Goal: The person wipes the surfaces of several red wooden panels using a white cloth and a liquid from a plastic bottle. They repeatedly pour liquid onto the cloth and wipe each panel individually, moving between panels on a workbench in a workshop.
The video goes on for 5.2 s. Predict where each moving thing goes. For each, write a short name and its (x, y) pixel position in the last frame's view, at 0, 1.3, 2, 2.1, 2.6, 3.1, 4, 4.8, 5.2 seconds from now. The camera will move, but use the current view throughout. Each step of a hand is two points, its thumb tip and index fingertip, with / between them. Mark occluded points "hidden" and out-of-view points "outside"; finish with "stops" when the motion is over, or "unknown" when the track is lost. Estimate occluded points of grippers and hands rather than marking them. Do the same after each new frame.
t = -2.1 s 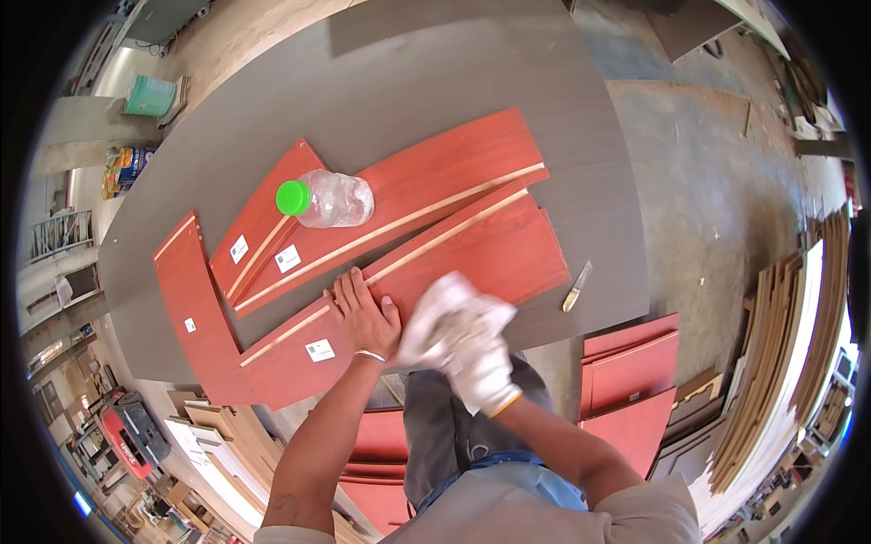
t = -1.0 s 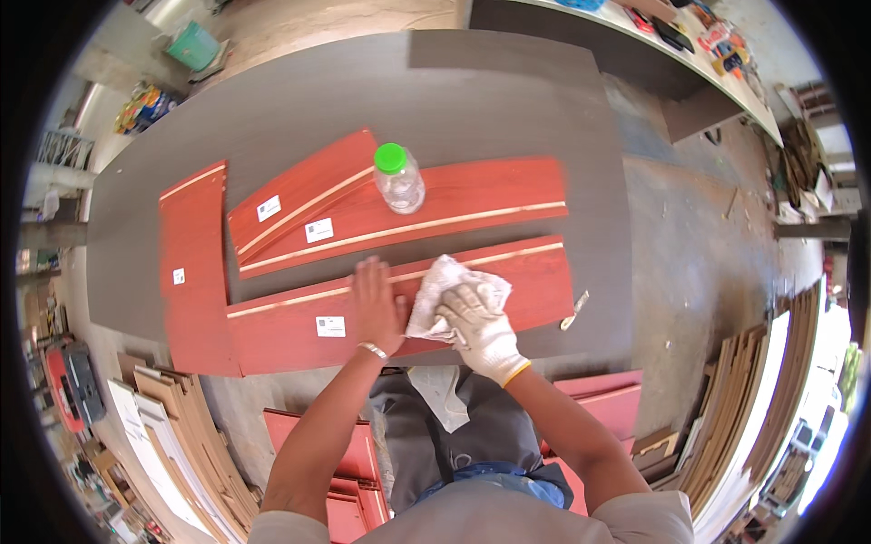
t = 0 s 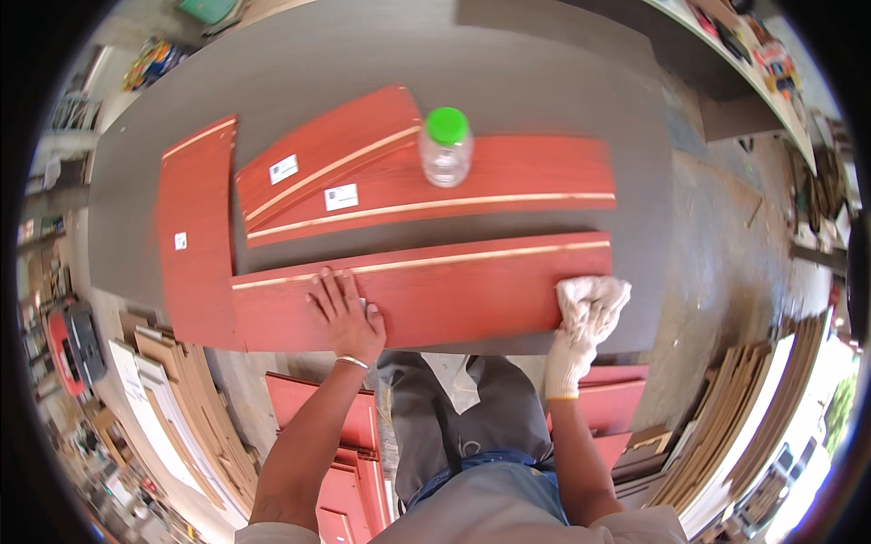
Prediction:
white cloth: (592, 305) (247, 279) (250, 290) (259, 324) (252, 299) (259, 331) (380, 327) (451, 330) (515, 325)
left hand: (368, 304)/(341, 269) (410, 295)/(395, 256) (407, 284)/(381, 252) (414, 288)/(389, 252) (409, 288)/(384, 252) (411, 284)/(384, 249) (393, 401)/(389, 390) (317, 299)/(306, 266) (359, 322)/(363, 289)
right hand: (562, 326)/(583, 304) (263, 298)/(247, 283) (262, 317)/(253, 307) (272, 346)/(265, 337) (257, 329)/(251, 315) (270, 349)/(259, 340) (395, 358)/(383, 344) (450, 366)/(437, 345) (510, 352)/(502, 333)

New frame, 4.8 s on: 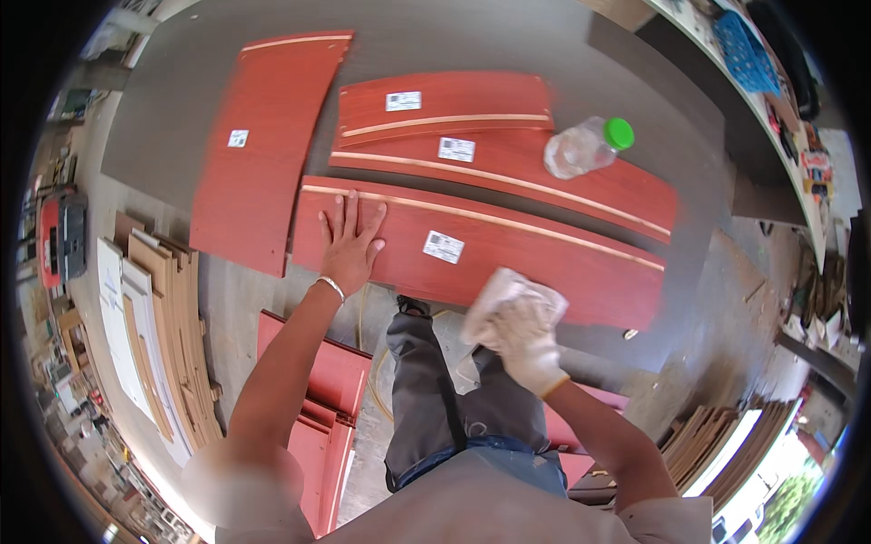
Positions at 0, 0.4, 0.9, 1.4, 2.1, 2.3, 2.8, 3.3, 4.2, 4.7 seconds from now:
white cloth: (513, 306) (568, 316) (591, 348) (583, 388) (574, 395) (552, 392) (587, 364) (621, 285) (612, 247) (593, 349)
clear plastic bottle with green cap: (587, 147) (587, 147) (587, 147) (587, 147) (587, 147) (587, 147) (624, 195) (658, 247) (621, 175) (590, 136)
long red wooden panel: (483, 258) (483, 258) (490, 264) (497, 274) (507, 248) stops
left hand: (383, 241)/(383, 204) (423, 275)/(440, 243) (514, 301)/(522, 235) (472, 310)/(487, 279) (502, 237)/(509, 207) (508, 202)/(517, 166) (591, 203)/(603, 166) (598, 182)/(630, 189) (553, 140)/(576, 144) (554, 154)/(559, 108)
right hand: (502, 340)/(496, 317) (558, 340)/(555, 321) (585, 379)/(600, 350) (603, 398)/(601, 371) (583, 409)/(594, 381) (557, 409)/(573, 382) (581, 376)/(596, 358) (626, 287)/(620, 267) (612, 273)/(617, 239) (604, 366)/(606, 348)

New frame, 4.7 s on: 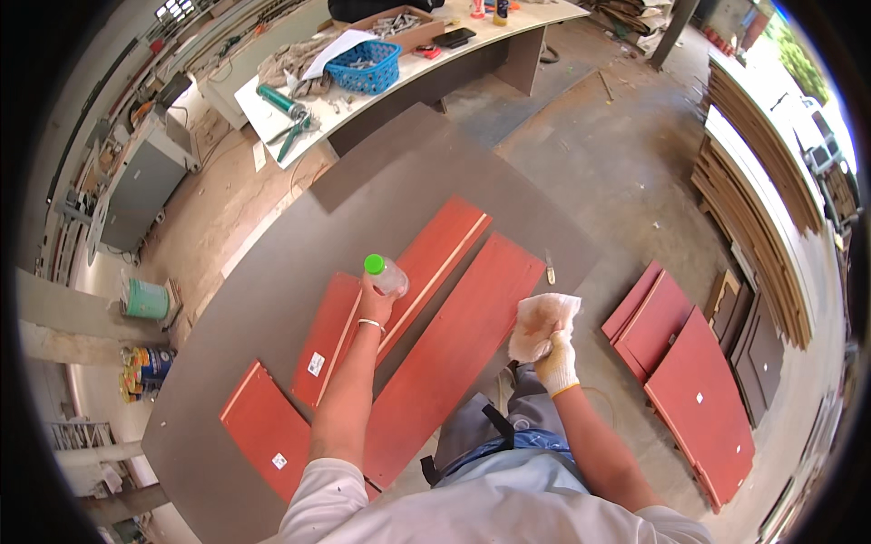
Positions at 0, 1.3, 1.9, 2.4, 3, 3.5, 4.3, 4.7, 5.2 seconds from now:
white cloth: (543, 325) (489, 244) (497, 249) (500, 323) (504, 316) (458, 433) (355, 452) (361, 459) (395, 470)
left hand: (399, 289)/(371, 268) (467, 371)/(446, 349) (463, 375)/(441, 353) (466, 373)/(443, 350) (447, 388)/(439, 365) (440, 395)/(435, 381) (471, 359)/(453, 344) (468, 356)/(449, 343) (475, 352)/(457, 338)
right hand: (557, 323)/(550, 312) (495, 268)/(492, 251) (501, 267)/(501, 251) (507, 340)/(500, 323) (513, 335)/(505, 320) (465, 431)/(453, 427) (377, 459)/(363, 456) (388, 469)/(379, 470) (408, 474)/(399, 474)

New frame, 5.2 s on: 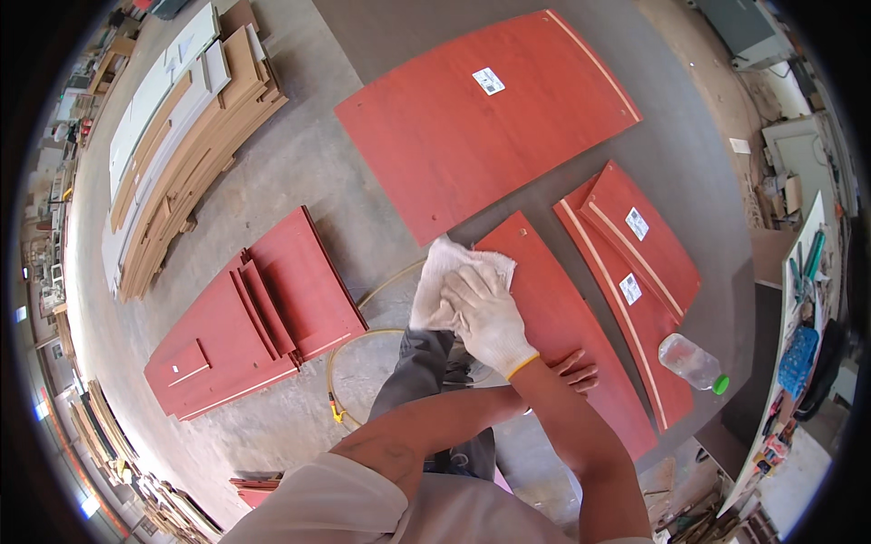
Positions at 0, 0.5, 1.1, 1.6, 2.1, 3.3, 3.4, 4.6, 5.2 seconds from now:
white cloth: (459, 282) (473, 321) (549, 220) (544, 394) (539, 392) (657, 404) (653, 399) (437, 372) (306, 362)
long red wooden panel: (561, 330) (561, 330) (561, 330) (561, 330) (561, 330) (549, 338) (537, 341) (313, 422) (251, 400)
left hand: (568, 390)/(593, 380) (560, 378)/(584, 369) (558, 397)/(577, 382) (490, 435)/(509, 425) (491, 338)/(529, 321) (509, 359)/(533, 341) (504, 363)/(525, 344) (300, 415)/(301, 405) (240, 391)/(247, 383)
right hand: (452, 306)/(451, 285) (472, 346)/(460, 326) (525, 252)/(536, 233) (532, 409)/(531, 393) (528, 415)/(531, 397) (641, 407)/(658, 406) (636, 403)/(654, 397) (453, 374)/(441, 370) (307, 368)/(307, 366)

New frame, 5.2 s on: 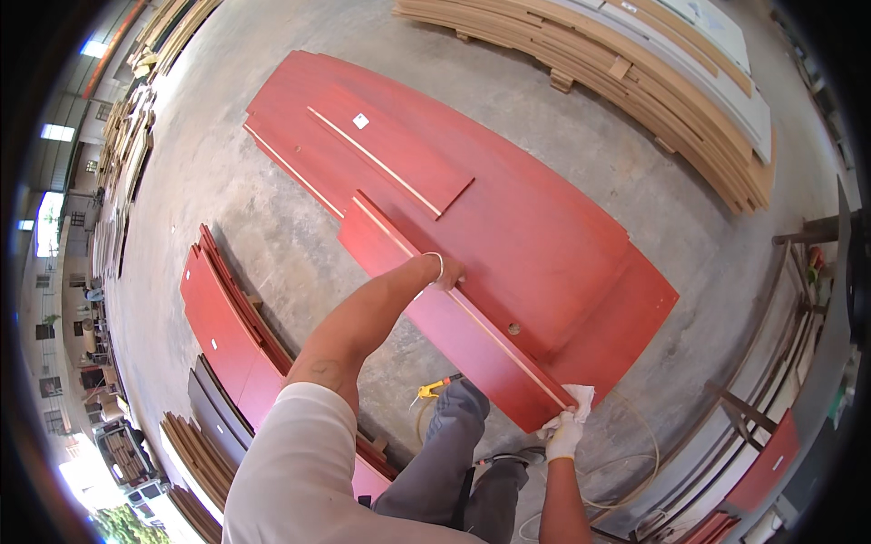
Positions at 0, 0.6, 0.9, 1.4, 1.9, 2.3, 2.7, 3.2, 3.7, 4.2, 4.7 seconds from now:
white cloth: (573, 405) (550, 368) (505, 338) (511, 390) (495, 388) (502, 385) (513, 421) (552, 456) outside outside outside
long red wooden panel: (449, 320) (439, 272) (404, 238) (369, 169) (373, 157) (378, 146) (355, 147) (417, 215) stops
left hand: (444, 286)/(457, 289) (421, 312)/(395, 306) (429, 298)/(404, 293) (415, 223)/(396, 195) (467, 215)/(447, 188) (451, 211)/(435, 185) (441, 177)/(420, 158) (507, 430)/(505, 419) (536, 472)/(530, 453) (579, 524)/(578, 512) (632, 517)/(633, 506)
right hand: (566, 410)/(565, 407) (551, 361)/(549, 358) (512, 335)/(511, 332) (520, 392)/(523, 381) (508, 388)/(512, 377) (511, 389)/(518, 373) (520, 428)/(525, 412) (557, 464)/(564, 446) outside outside outside

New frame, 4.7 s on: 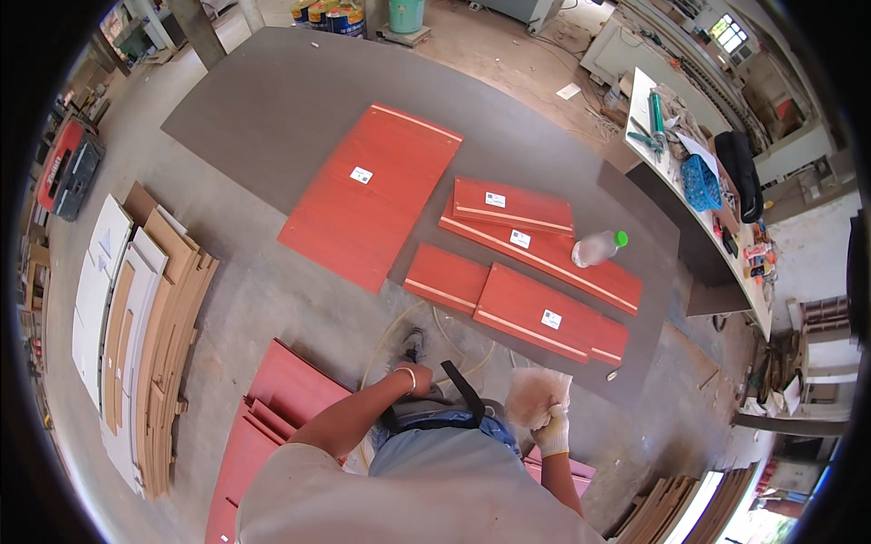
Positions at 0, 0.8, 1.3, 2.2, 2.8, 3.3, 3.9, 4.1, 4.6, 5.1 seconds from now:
white cloth: (538, 397) (601, 377) (612, 336) (557, 344) (577, 307) (492, 279) (479, 276) (485, 277) (586, 318) (467, 307)
left hand: (424, 391)/(418, 386) (485, 325)/(464, 316) (467, 315)/(461, 317) (518, 319)/(520, 292) (527, 316)/(526, 290) (529, 359)/(543, 338) (533, 356)/(544, 336) (529, 361)/(532, 347) (526, 320)/(526, 288) (516, 305)/(512, 283)
right hand: (549, 407)/(551, 388) (615, 377)/(608, 365) (629, 338)/(619, 327) (543, 359)/(554, 342) (561, 321)/(571, 301) (488, 301)/(486, 280) (476, 297)/(471, 287) (487, 296)/(482, 277) (582, 343)/(591, 319) (473, 326)/(469, 313)

